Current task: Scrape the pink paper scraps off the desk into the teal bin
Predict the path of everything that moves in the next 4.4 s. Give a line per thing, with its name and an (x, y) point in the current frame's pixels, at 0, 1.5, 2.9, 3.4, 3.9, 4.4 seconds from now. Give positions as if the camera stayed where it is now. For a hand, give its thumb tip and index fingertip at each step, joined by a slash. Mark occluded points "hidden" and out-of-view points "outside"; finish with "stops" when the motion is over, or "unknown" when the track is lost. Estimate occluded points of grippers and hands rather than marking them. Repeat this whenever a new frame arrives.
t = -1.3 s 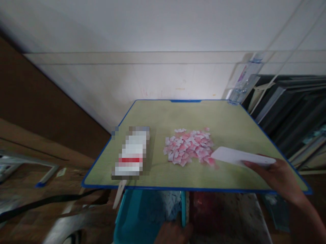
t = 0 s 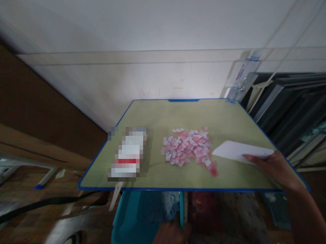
white plastic scraper: (242, 152) (247, 170) (247, 174) (248, 175) (253, 180) (245, 182)
right hand: (247, 156)/(246, 154) (250, 175)/(249, 174) (246, 178)/(241, 176) (250, 181)/(247, 179) (253, 185)/(248, 182) (245, 187)/(239, 184)

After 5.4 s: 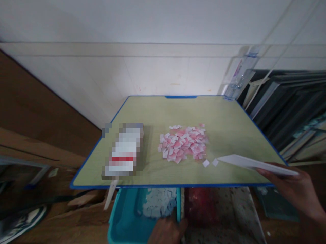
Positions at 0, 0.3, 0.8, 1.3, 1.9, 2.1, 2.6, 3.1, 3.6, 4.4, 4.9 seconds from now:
white plastic scraper: (256, 165) (252, 164) (263, 166) (248, 190) (234, 179) (244, 183) (252, 166) (246, 171) (232, 164) (243, 171) (245, 166)
small white paper square: (215, 163) (215, 162) (223, 160) (207, 179) (175, 181) stops
left hand: (175, 237)/(185, 227) (175, 237)/(184, 227) (174, 238)/(183, 229) (176, 239)/(185, 227) (175, 237)/(185, 227) (176, 236)/(185, 228) (175, 237)/(185, 228) (176, 240)/(184, 229) (179, 243)/(184, 229) outside/(185, 230) (180, 243)/(185, 228)
right hand: (259, 172)/(256, 168) (257, 170)/(252, 168) (266, 175)/(262, 173) (252, 197)/(243, 192) (236, 185)/(227, 182) (248, 190)/(238, 185) (255, 173)/(253, 171) (248, 177)/(245, 176) (236, 170)/(238, 172) (247, 177)/(247, 175) (247, 172)/(243, 170)

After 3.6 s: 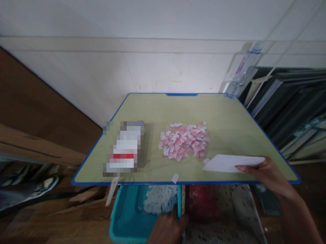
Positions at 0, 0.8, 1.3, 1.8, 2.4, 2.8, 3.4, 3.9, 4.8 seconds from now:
white plastic scraper: (233, 163) (244, 169) (247, 164) (248, 173) (231, 181) (185, 184) (206, 179) (247, 171) (244, 167)
small white paper square: (175, 178) (175, 178) (175, 178) (175, 178) (175, 178) (157, 182) hidden hidden hidden
small white paper square: (207, 161) (207, 161) (208, 162) (207, 172) (194, 180) (158, 181) hidden hidden hidden
left hand: (179, 238)/(185, 225) (185, 243)/(185, 226) (181, 239)/(186, 224) (177, 232)/(185, 225) (179, 231)/(185, 223) (183, 231)/(188, 223) (185, 232)/(188, 225) (179, 230)/(185, 223) (177, 229)/(184, 223)
right hand: (237, 168)/(238, 170) (248, 175)/(248, 174) (248, 171)/(244, 169) (249, 178)/(244, 176) (233, 185)/(225, 183) (192, 184)/(182, 186) (205, 184)/(199, 183) (245, 173)/(238, 170) (245, 168)/(237, 166)

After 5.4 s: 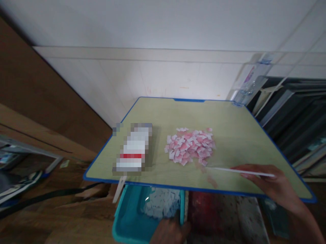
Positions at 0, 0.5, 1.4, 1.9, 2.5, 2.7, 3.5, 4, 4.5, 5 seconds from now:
white plastic scraper: (240, 171) (233, 172) (248, 168) (227, 175) (246, 193) (247, 175) (246, 178) (264, 182) (214, 191) (239, 186)
left hand: (178, 238)/(186, 231) (179, 238)/(188, 230) (178, 239)/(187, 231) (179, 242)/(187, 231) (178, 243)/(186, 236) (177, 243)/(188, 233) outside/(187, 235) outside/(187, 235) outside/(189, 233) outside/(188, 236)
right hand: (245, 177)/(237, 174) (237, 178)/(228, 176) (250, 175)/(248, 173) (230, 179)/(229, 180) (248, 196)/(242, 195) (249, 182)/(244, 180) (248, 182)/(244, 180) (268, 196)/(263, 193) (221, 192)/(210, 189) (240, 191)/(232, 187)

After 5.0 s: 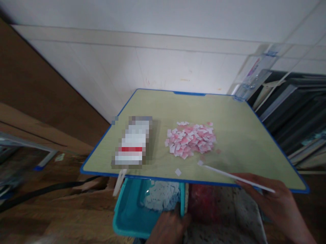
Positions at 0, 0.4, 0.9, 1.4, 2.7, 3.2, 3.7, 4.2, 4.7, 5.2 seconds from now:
white plastic scraper: (239, 179) (242, 183) (211, 177) (200, 179) (223, 176) (248, 158) (245, 164) (239, 153) (258, 167) (260, 158)
left hand: (187, 243)/(187, 225) (189, 243)/(187, 225) (183, 234)/(187, 224) (182, 232)/(188, 225) (180, 227)/(187, 223) stops
right hand: (240, 183)/(232, 180) (241, 192)/(232, 189) (213, 183)/(203, 180) (202, 184)/(193, 183) (222, 180)/(216, 179) (248, 165)/(247, 163) (246, 169)/(241, 165) (240, 159)/(236, 157) (258, 173)/(250, 168) (261, 166)/(257, 163)

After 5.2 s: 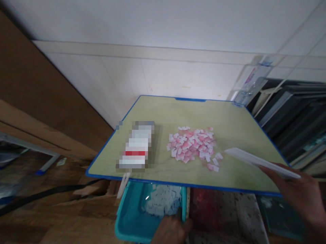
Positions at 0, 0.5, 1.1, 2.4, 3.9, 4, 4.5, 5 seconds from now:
white plastic scraper: (260, 163) (257, 162) (259, 161) (268, 164) (261, 174) (260, 172) (250, 172) (245, 171)
right hand: (261, 170)/(258, 168) (260, 170)/(259, 169) (260, 168)/(259, 167) (269, 171)/(268, 170) (262, 179)/(259, 176) (260, 179)/(257, 176) (251, 177)/(246, 174) (249, 177)/(242, 173)

